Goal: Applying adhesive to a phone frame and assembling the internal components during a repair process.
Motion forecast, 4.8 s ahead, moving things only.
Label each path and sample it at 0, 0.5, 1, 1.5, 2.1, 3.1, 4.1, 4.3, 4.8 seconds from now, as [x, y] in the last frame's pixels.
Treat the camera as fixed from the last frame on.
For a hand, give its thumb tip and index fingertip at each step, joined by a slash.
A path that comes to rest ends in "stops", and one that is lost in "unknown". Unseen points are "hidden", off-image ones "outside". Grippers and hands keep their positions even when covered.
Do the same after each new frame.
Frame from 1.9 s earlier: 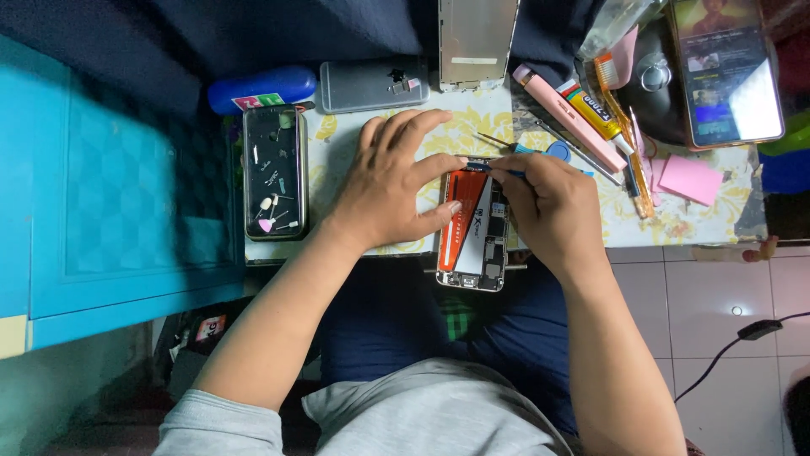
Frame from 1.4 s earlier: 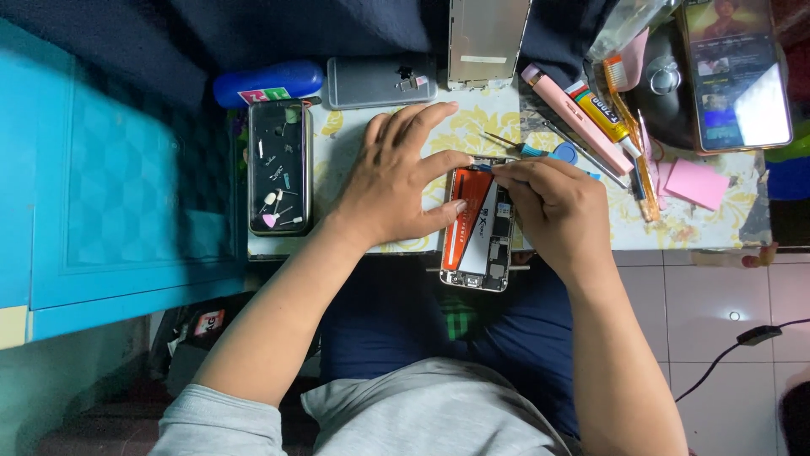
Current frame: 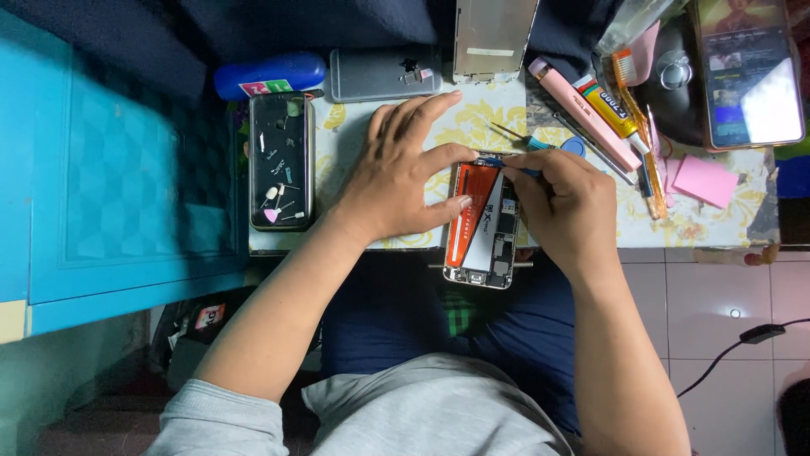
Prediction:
blue tweezers: [509, 167] [510, 167] [508, 169] [506, 169] [509, 167] [550, 122] stops
right hand: [511, 166]/[512, 158] [511, 165]/[508, 158] [511, 167]/[508, 161] [508, 168]/[505, 161] [513, 166]/[512, 163] [501, 194]/[488, 165] [486, 205]/[481, 165] stops

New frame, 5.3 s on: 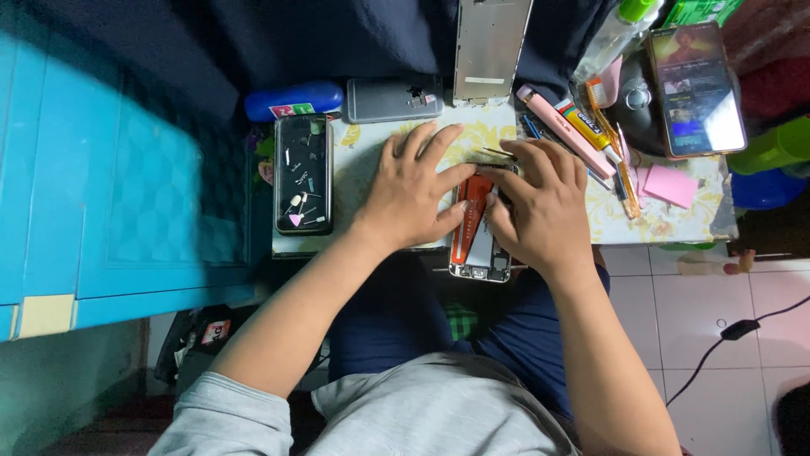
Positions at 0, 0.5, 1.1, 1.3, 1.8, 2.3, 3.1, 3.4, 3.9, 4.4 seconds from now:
blue tweezers: [533, 128] [533, 128] [530, 131] [527, 136] [501, 177] [497, 177] [496, 177] [495, 177] [494, 177] [501, 174]
right hand: [491, 198]/[485, 174] [541, 169]/[536, 147] [539, 135]/[535, 121] [541, 127]/[529, 108] [514, 176]/[506, 174] [503, 173]/[502, 173] [501, 171]/[503, 176] [501, 172]/[504, 181] [500, 172]/[505, 183] [511, 170]/[511, 170]

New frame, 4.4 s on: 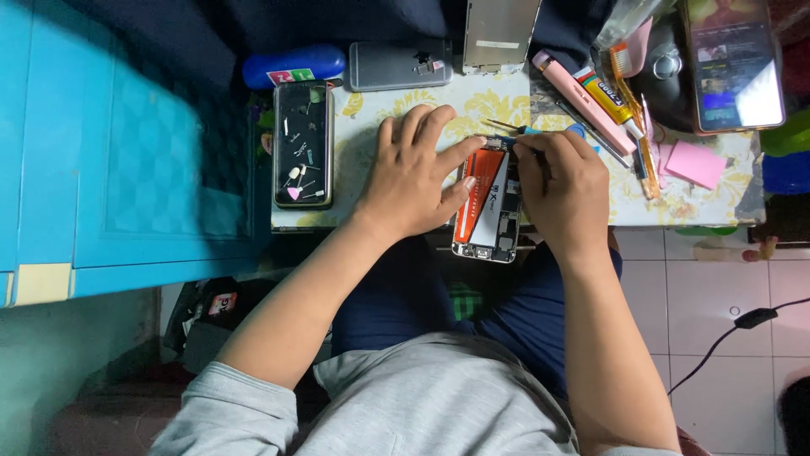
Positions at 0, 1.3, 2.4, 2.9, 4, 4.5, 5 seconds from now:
blue tweezers: [510, 147] [500, 146] [496, 146] [495, 146] [558, 112] stops
right hand: [522, 144]/[522, 144] [520, 152]/[509, 150] [519, 160]/[506, 148] [521, 162]/[502, 150] [561, 145]/[569, 110] [518, 177]/[510, 153] [546, 153]/[537, 136]

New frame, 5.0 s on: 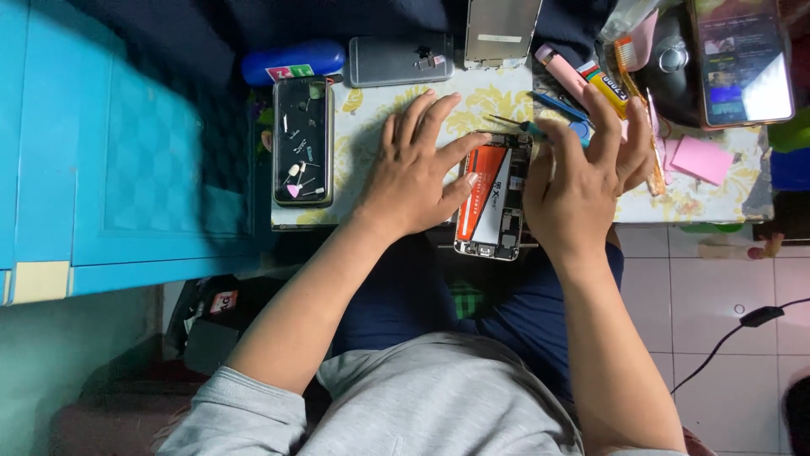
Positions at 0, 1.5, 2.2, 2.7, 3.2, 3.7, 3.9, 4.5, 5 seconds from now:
opened phone with orange and white battery: [494, 196] [493, 194] [500, 194] [511, 186] [502, 192] [501, 191] stops
left hand: [470, 179]/[484, 136] [472, 176]/[484, 135] [439, 232]/[487, 137] [480, 223]/[482, 134] [453, 239]/[477, 134] [471, 230]/[483, 131] [472, 232]/[483, 130] [477, 229]/[482, 129] [484, 240]/[467, 118]
right hand: [548, 147]/[540, 130] [499, 168]/[495, 156] [529, 157]/[528, 162] [503, 242]/[522, 212] [508, 234]/[521, 202] [508, 222]/[519, 200] [506, 222]/[518, 198] [504, 220]/[517, 200] [512, 253]/[516, 234]

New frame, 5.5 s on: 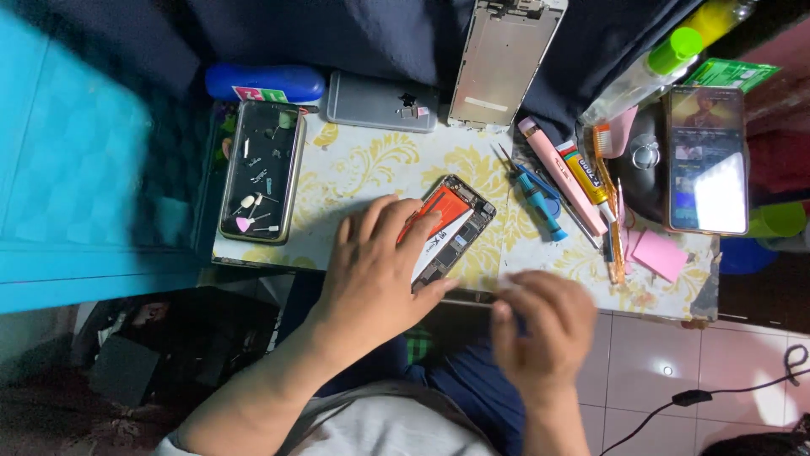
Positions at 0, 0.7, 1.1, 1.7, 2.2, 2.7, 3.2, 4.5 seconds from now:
opened phone with orange and white battery: [437, 236] [420, 228] [416, 226] stops
teal precision screwdriver: [535, 198] [535, 196] [541, 199] [526, 206] [526, 207] [527, 206] [526, 206] [493, 195]
left hand: [452, 285]/[432, 221] [464, 264]/[459, 209] [464, 259]/[450, 218] [457, 259]/[446, 216] [459, 259]/[447, 214] [459, 263]/[463, 224] [457, 266]/[463, 229] [467, 266]/[462, 217]
right hand: [502, 302]/[503, 292] [542, 213]/[551, 200] [504, 210]/[524, 196] [486, 208]/[516, 205] [487, 210]/[516, 208] [492, 214]/[514, 200] [492, 210]/[510, 199] [485, 203]/[498, 197]

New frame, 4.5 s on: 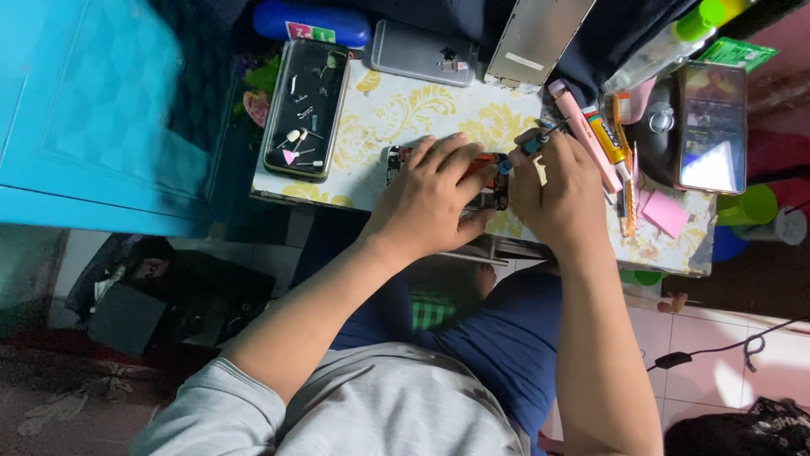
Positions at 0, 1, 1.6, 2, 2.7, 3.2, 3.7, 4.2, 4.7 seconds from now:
teal precision screwdriver: [530, 147] [527, 147] [526, 146] [527, 146] [541, 146] [599, 143] [616, 157] [615, 152] [592, 140]
right hand: [520, 157]/[531, 153] [512, 158]/[526, 159] [508, 157]/[528, 158] [510, 154]/[530, 160] [523, 151]/[532, 149] [579, 137]/[580, 131] [624, 149]/[604, 141] [637, 166]/[603, 126] [589, 154]/[611, 145]

